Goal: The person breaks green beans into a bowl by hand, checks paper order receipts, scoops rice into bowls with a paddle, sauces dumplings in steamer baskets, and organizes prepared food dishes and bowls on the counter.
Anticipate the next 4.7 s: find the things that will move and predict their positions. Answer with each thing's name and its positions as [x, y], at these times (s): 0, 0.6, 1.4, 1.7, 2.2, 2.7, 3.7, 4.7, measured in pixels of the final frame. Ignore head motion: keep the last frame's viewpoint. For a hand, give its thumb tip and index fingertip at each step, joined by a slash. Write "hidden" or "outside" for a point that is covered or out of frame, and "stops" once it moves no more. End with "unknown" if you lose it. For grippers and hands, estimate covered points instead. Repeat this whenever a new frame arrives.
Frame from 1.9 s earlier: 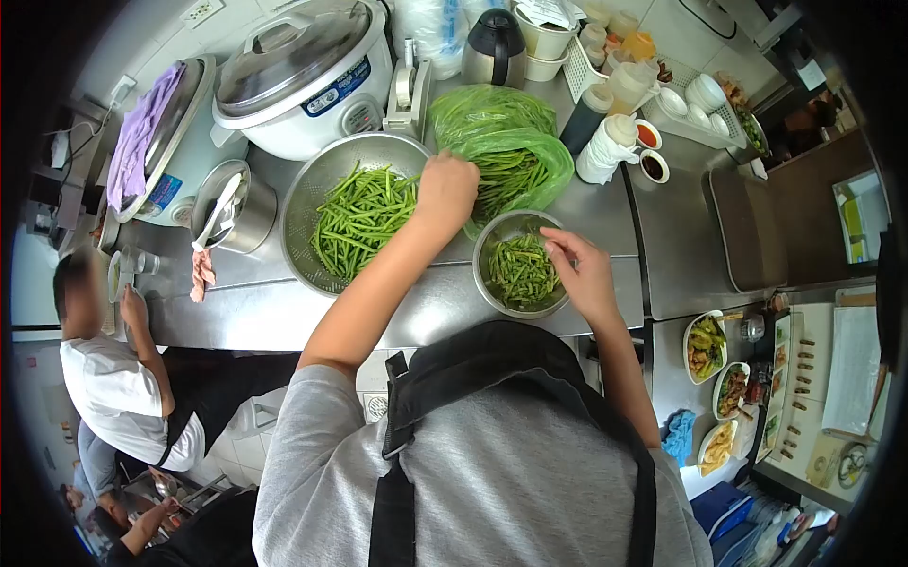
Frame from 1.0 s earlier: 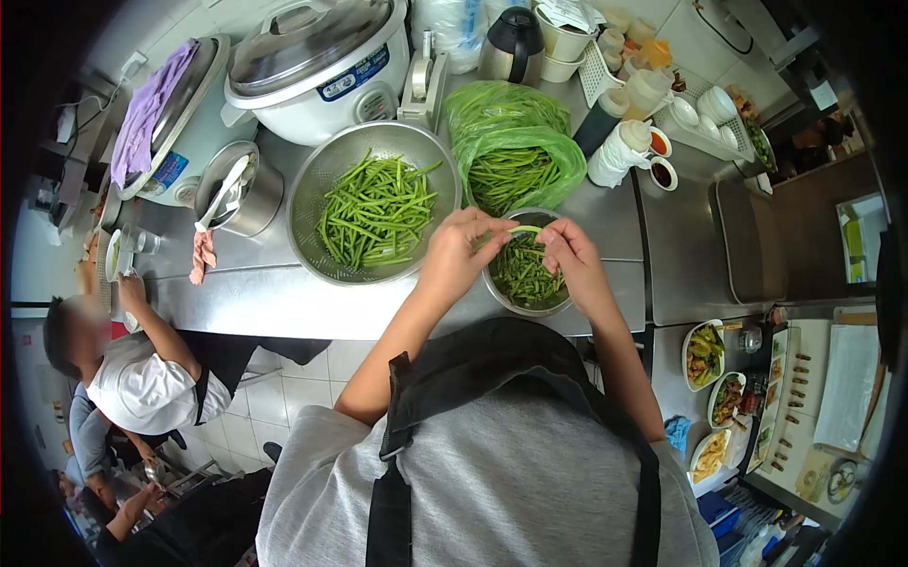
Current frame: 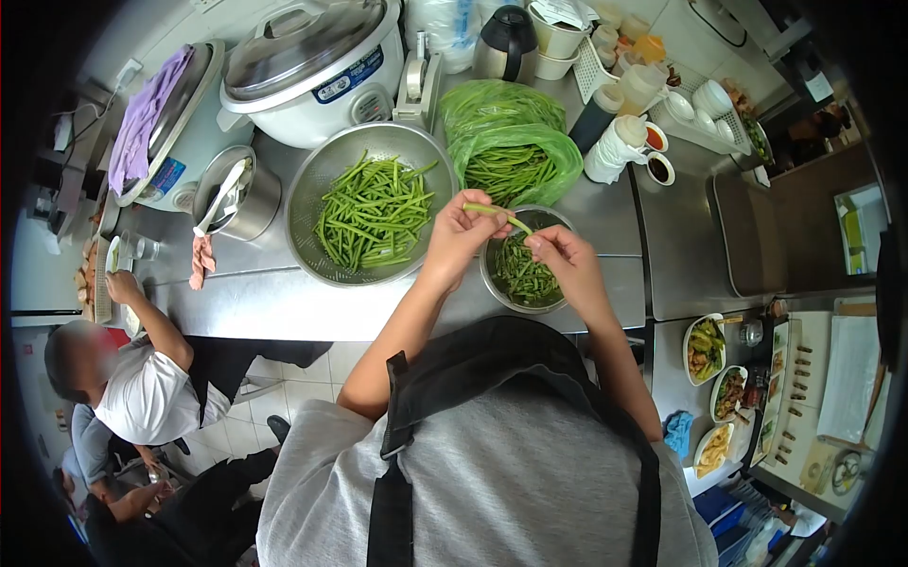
green bean: [499, 214] [423, 168] hidden hidden hidden hidden hidden hidden
green bean: hidden hidden hidden [546, 217] [555, 240] [533, 231] [528, 213] hidden
left hand: [501, 217]/[496, 205] [414, 185]/[411, 177] [510, 186]/[518, 177] [531, 219]/[539, 209] [545, 256]/[551, 240] [527, 220]/[527, 206] [509, 224]/[499, 223] [527, 175]/[523, 169]
right hand: [533, 242]/[528, 243] [531, 249]/[530, 243] [568, 219]/[567, 209] [557, 224]/[560, 235] [572, 231]/[564, 241] [553, 251]/[538, 253] [535, 240]/[532, 247] [569, 237]/[571, 229]

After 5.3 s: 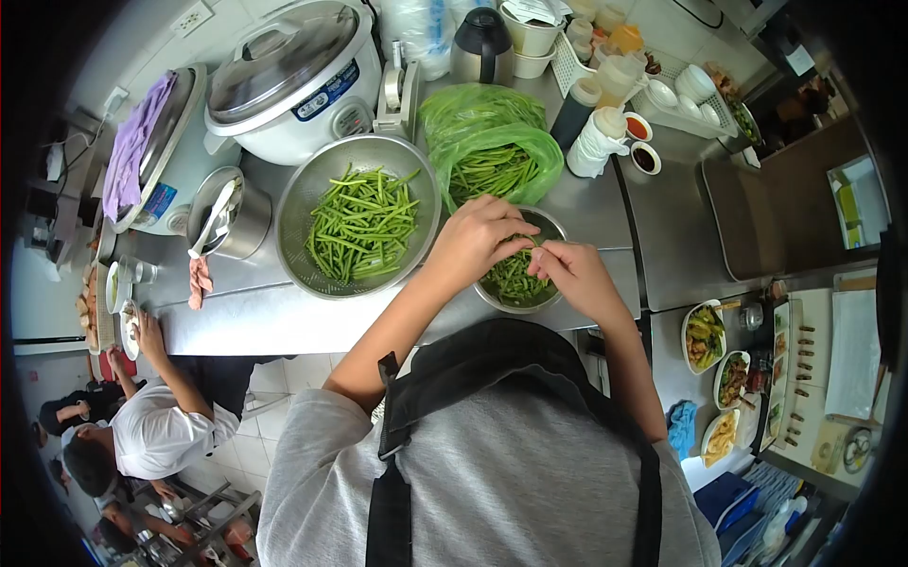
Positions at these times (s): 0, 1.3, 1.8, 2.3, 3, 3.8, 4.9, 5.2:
green bean: [535, 244] [504, 228] hidden hidden hidden hidden hidden hidden
green bean: hidden hidden hidden hidden [518, 215] [517, 235] [495, 220] [506, 221]
left hand: [525, 245]/[531, 231] [517, 212]/[513, 213] [489, 204]/[491, 202] [478, 187]/[490, 179] [502, 209]/[508, 200] [504, 240]/[510, 228] [497, 219]/[496, 209] [508, 232]/[503, 211]
right hand: [538, 254]/[539, 270] [512, 255]/[512, 263] [513, 257]/[511, 266] [528, 254]/[526, 249] [537, 234]/[536, 231] [535, 239]/[542, 240] [543, 242]/[533, 243] [517, 247]/[505, 258]

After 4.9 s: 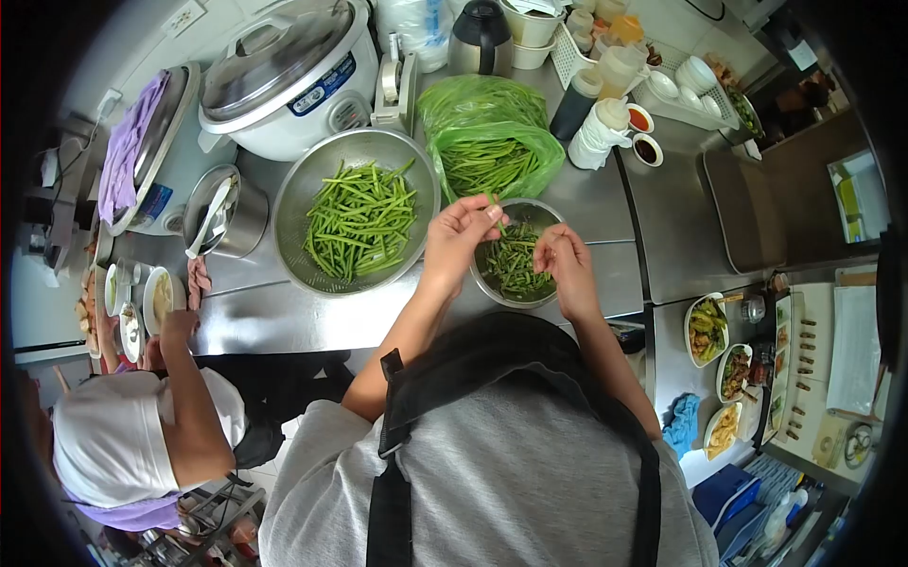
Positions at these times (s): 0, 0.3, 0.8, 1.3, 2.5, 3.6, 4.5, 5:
green bean: [497, 214] [509, 216] [515, 234] [414, 165] hidden hidden hidden hidden
left hand: [499, 214]/[498, 203] [511, 226]/[505, 204] [499, 238]/[488, 221] [418, 167]/[422, 151] [464, 163]/[465, 157] [505, 242]/[499, 233] [505, 230]/[530, 234] [369, 192]/[340, 167]
right hand: [546, 236]/[536, 237] [520, 242]/[507, 252] [530, 234]/[518, 244] [538, 242]/[529, 233] [535, 239]/[534, 213] [538, 227]/[525, 234] [495, 269]/[493, 265] [533, 249]/[527, 254]

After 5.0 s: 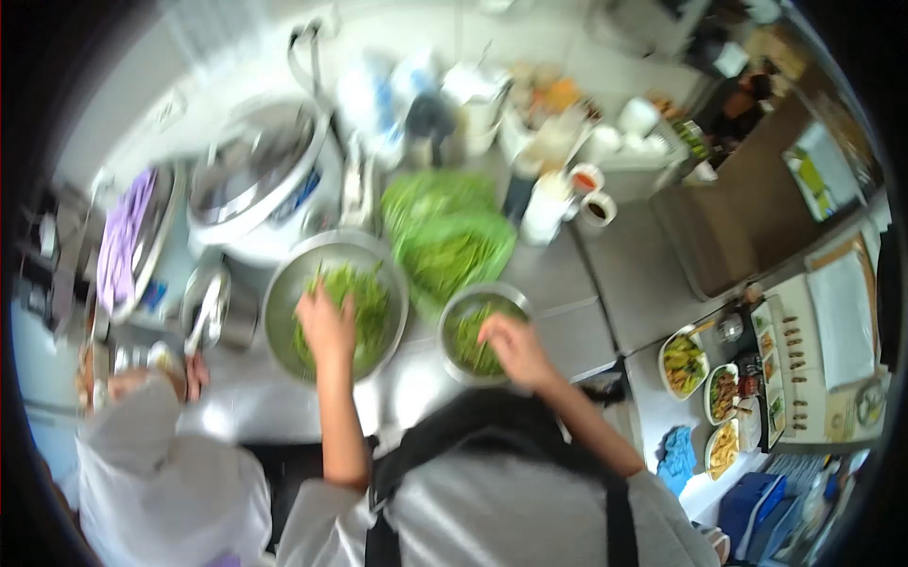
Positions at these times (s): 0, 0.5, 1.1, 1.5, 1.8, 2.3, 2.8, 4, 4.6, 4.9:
green bean: hidden hidden hidden [456, 307] [468, 314] [496, 296] [489, 301] [487, 305] [506, 321] [510, 324]
left hand: [344, 298]/[317, 277] [450, 289]/[440, 277] [432, 272]/[427, 265] [429, 312]/[431, 306] [460, 327]/[461, 307] [497, 353]/[490, 346] [490, 356]/[497, 340] [477, 342]/[474, 337] [495, 327]/[502, 317] [498, 325]/[505, 311]
right hand: [491, 335]/[487, 339] [501, 338]/[511, 336] [497, 307]/[499, 277] [482, 314]/[485, 303] [495, 319]/[500, 311] [527, 307]/[533, 304] [525, 310]/[531, 307] [522, 313]/[531, 311] [511, 329]/[518, 327] [509, 333]/[513, 338]

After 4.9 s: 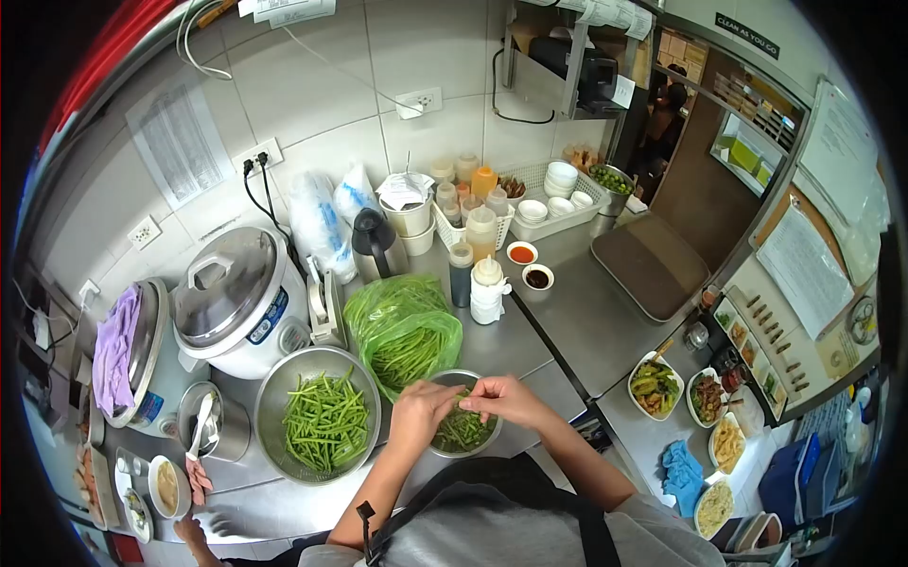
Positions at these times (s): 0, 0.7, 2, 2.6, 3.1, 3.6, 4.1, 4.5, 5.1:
green bean: [464, 395] [437, 398] hidden hidden hidden hidden hidden hidden hidden
white paper order receipt: hidden hidden hidden hidden [597, 81] [518, 238] outside outside hidden
white paper order receipt: hidden hidden hidden hidden [602, 65] [351, 386] [429, 495] [415, 563] outside
white paper order receipt: hidden hidden hidden hidden [624, 54] [388, 368] [385, 496] outside outside
left hand: [454, 399]/[458, 386] [427, 375]/[436, 369] [347, 405]/[357, 383] [462, 391]/[465, 393] [501, 356]/[491, 347] [405, 353]/[403, 338] [426, 499]/[417, 478] [426, 563]/[412, 550] outside
right hand: [465, 404]/[470, 407] [446, 408]/[441, 422] [413, 416]/[398, 393] [601, 41]/[603, 35] [599, 95]/[604, 81] [501, 236]/[493, 250] [300, 6]/[290, 1] [297, 348]/[260, 299] outside

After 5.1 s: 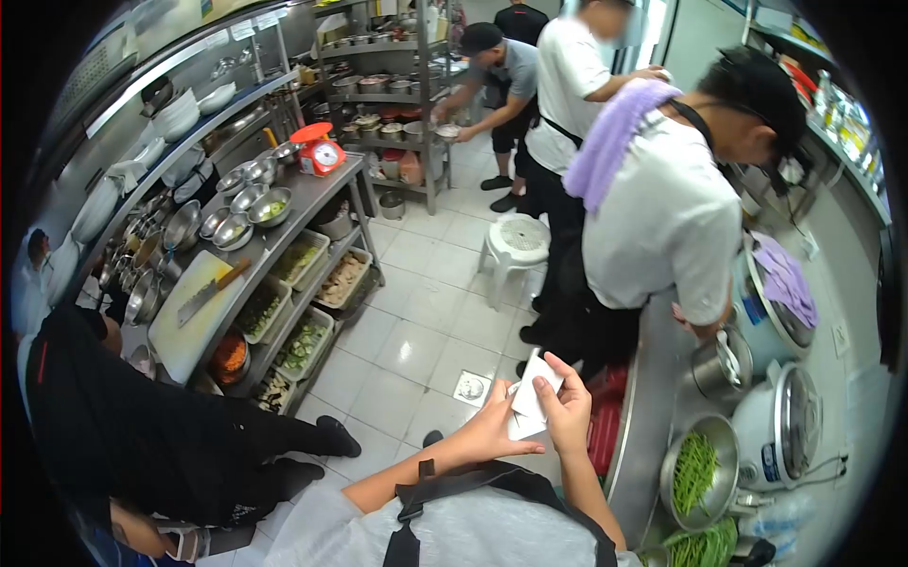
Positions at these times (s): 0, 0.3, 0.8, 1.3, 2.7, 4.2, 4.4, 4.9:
white paper order receipt: [525, 422] [442, 335] [346, 111] [204, 50] [142, 81] hidden hidden hidden
white paper order receipt: [538, 387] [445, 293] [482, 132] [418, 111] [406, 91] [469, 52] [474, 36] hidden
left hand: [539, 444]/[531, 386] [426, 310]/[449, 305] [338, 118]/[348, 107] [199, 50]/[198, 45] [147, 69]/[134, 76] [452, 77]/[454, 81] [445, 70]/[440, 73] [444, 67]/[449, 69]
right hand: [537, 381]/[546, 358] [455, 284]/[460, 271] [493, 127]/[494, 128] [429, 105]/[428, 103] [417, 89]/[413, 87] [475, 52]/[474, 51] [476, 36]/[479, 36] [427, 5]/[426, 7]

